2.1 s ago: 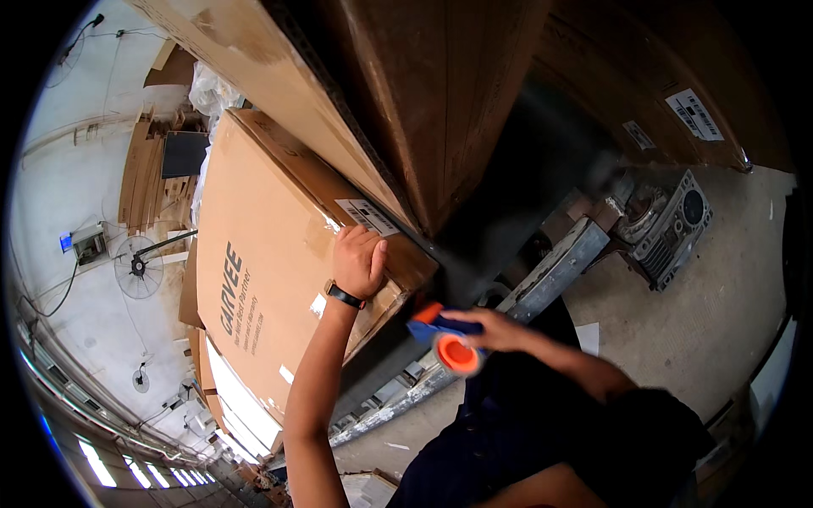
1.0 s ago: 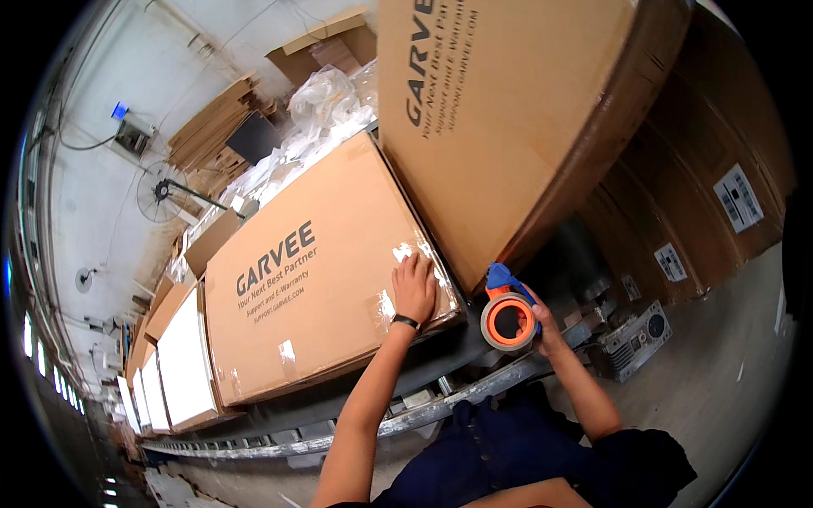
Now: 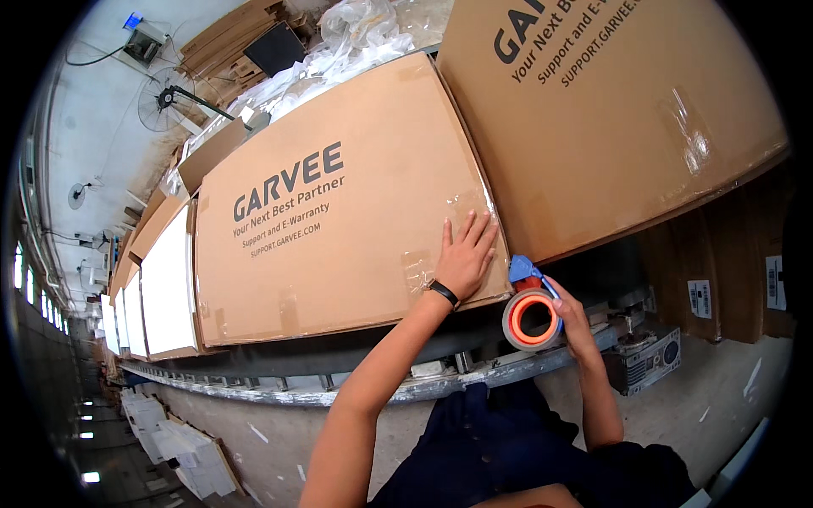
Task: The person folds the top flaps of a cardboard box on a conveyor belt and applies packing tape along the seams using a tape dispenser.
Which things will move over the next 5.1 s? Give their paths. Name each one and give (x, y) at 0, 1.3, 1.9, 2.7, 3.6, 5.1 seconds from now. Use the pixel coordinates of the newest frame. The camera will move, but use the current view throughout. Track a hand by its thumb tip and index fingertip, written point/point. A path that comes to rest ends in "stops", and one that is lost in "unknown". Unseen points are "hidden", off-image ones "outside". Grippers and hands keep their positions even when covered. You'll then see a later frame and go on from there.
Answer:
closed GARVEE cardboard box: (346, 210) (316, 228) (301, 238) (322, 236) (347, 210) (347, 210)
blue and orange tape dispenser: (531, 309) (481, 329) (320, 363) (205, 362) (198, 349) (396, 503)
left hand: (492, 251)/(495, 223) (222, 299)/(213, 281) (226, 321)/(226, 294) (223, 320)/(222, 295) (205, 296)/(206, 284) (388, 303)/(376, 267)
right hand: (554, 297)/(544, 275) (496, 339)/(498, 320) (317, 372)/(328, 357) (196, 367)/(217, 365) (191, 359)/(206, 345) outside/(402, 507)

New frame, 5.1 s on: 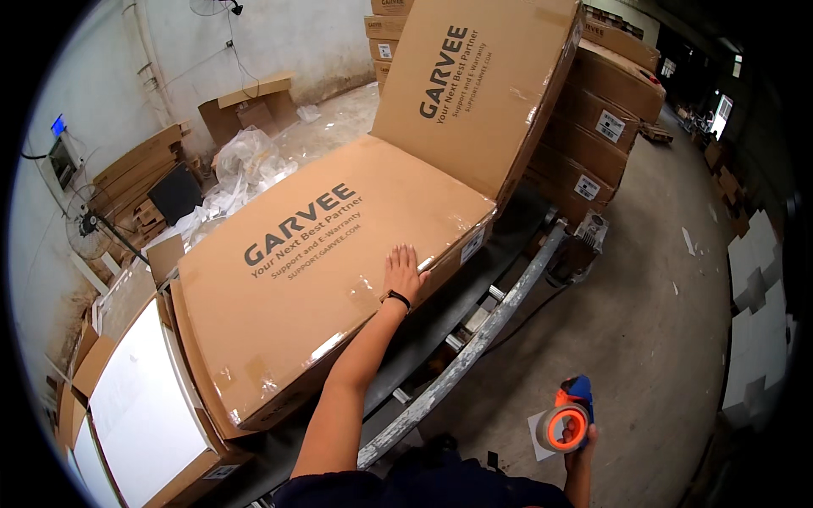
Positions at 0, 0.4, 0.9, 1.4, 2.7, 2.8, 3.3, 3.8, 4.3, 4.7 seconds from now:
closed GARVEE cardboard box: (333, 273) (333, 273) (333, 273) (333, 273) (313, 277) (313, 272) (318, 265) (313, 267) (339, 272) (335, 288)
blue and orange tape dispenser: (568, 418) (573, 403) (597, 313) (591, 293) (474, 273) (461, 283) (356, 298) (433, 242) (481, 237) hidden
left hand: (427, 272)/(409, 247) (476, 228)/(461, 207) (491, 207)/(488, 190) (498, 213)/(497, 195) (249, 412)/(230, 418) (246, 412)/(232, 413) (233, 428)/(238, 410) (238, 426)/(244, 417) (205, 379)/(219, 404) (221, 397)/(233, 416)
right hand: (592, 423)/(574, 419) (602, 406)/(583, 404) (621, 313)/(603, 319) (614, 285)/(597, 293) (497, 256)/(472, 266) (488, 263)/(463, 273) (380, 285)/(356, 290) (451, 249)/(445, 236) (479, 254)/(480, 241) unknown

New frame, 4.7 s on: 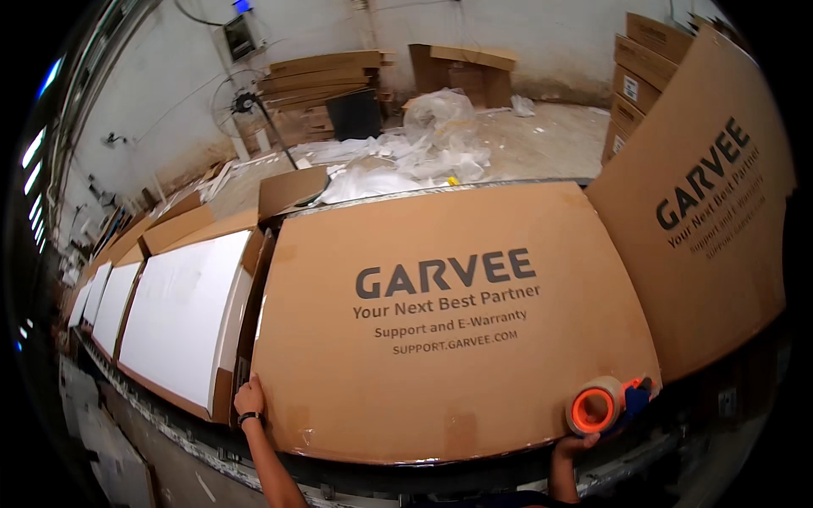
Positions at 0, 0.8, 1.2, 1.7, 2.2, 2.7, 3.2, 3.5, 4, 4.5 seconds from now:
closed GARVEE cardboard box: (451, 324) (432, 320) (415, 298) (419, 330) (397, 367) (444, 348) (465, 361) (436, 382) (421, 381) (433, 394)
blue and orange tape dispenser: hidden hidden hidden hidden (646, 404) (627, 429) (625, 437) (637, 424) (644, 424) (644, 397)
left hand: (253, 372)/(256, 388) (313, 231)/(297, 219) (321, 216)/(319, 217) (288, 246)/(290, 247) (267, 276)/(265, 276) (287, 268)/(281, 279) (273, 289)/(271, 294) (277, 289)/(275, 294) (275, 294)/(271, 306) (276, 288)/(275, 297)

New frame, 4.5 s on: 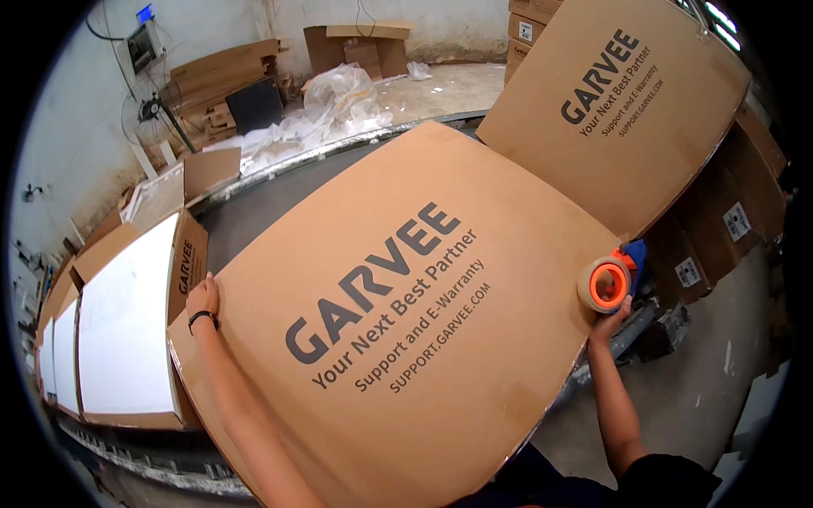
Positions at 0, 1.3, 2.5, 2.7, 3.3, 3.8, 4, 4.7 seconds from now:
closed GARVEE cardboard box: (406, 317) (433, 302) (485, 239) (461, 273) (390, 352) (415, 394) (442, 380) (421, 310)
blue and orange tape dispenser: (611, 278) (615, 277) (599, 252) (598, 234) (622, 220) (602, 210) (603, 230) (493, 171)
left hand: (210, 269)/(211, 283) (191, 353)/(190, 356) (478, 440)/(442, 441) (341, 445)/(304, 437) (202, 351)/(204, 364) (238, 468)/(235, 472) outside outside
right hand: (632, 300)/(618, 284) (636, 293)/(615, 282) (598, 267)/(589, 271) (589, 254)/(583, 257) (623, 211)/(622, 216) (623, 223)/(604, 218) (627, 244)/(602, 234) (516, 172)/(499, 162)

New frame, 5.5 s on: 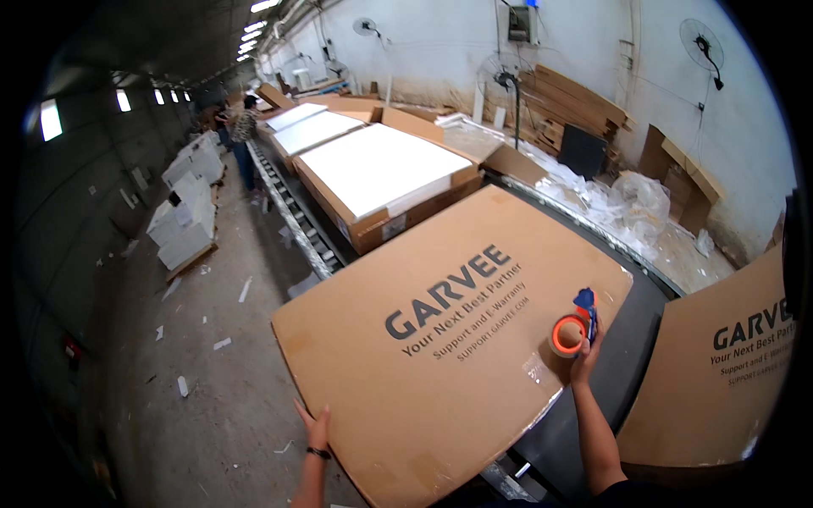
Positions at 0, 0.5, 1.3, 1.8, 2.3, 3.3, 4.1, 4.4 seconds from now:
closed GARVEE cardboard box: (445, 337) (441, 350) stops
blue and orange tape dispenser: (574, 328) (584, 327) (536, 430) outside outside outside outside outside
left hand: (325, 410)/(298, 400) (322, 397)/(301, 377) (362, 486)/(377, 485) (353, 474)/(385, 476) (352, 469)/(386, 473) (351, 467)/(386, 471) outside outside
right hand: (591, 336)/(598, 318) (597, 337)/(603, 319) (541, 461)/(545, 437) outside outside outside/(440, 502) outside outside

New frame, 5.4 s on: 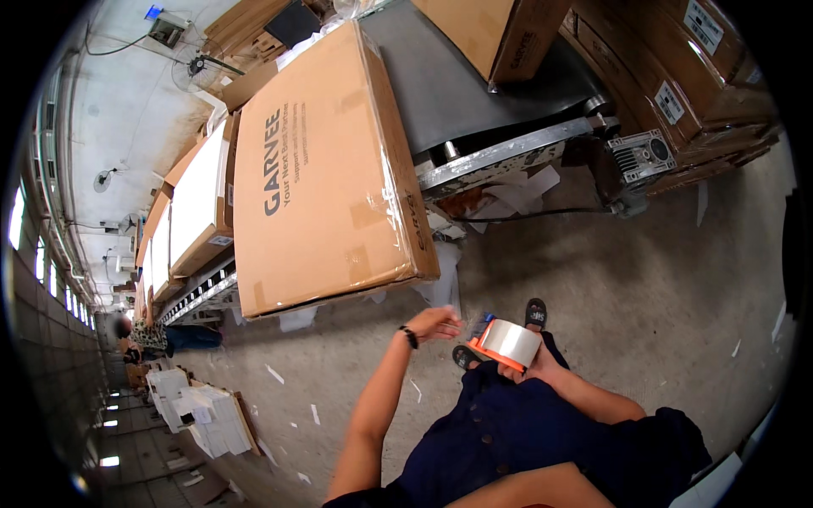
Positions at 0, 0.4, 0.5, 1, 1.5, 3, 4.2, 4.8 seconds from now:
blue and orange tape dispenser: (503, 343) (479, 223) (441, 267) (450, 355) (365, 346) (426, 299) (291, 361) (322, 352)
left hand: (448, 311)/(454, 318) (375, 303)/(363, 249) (375, 307)/(362, 253) (380, 301)/(363, 247) (369, 299)/(360, 251) (334, 290)/(315, 263) (277, 317)/(261, 298) (286, 320)/(270, 289)
right hand: (527, 328)/(497, 342) (502, 222)/(491, 224) (470, 254)/(461, 241) (459, 355)/(450, 326) (367, 349)/(372, 327) (405, 304)/(422, 287) (286, 374)/(295, 357) (314, 342)/(328, 335)

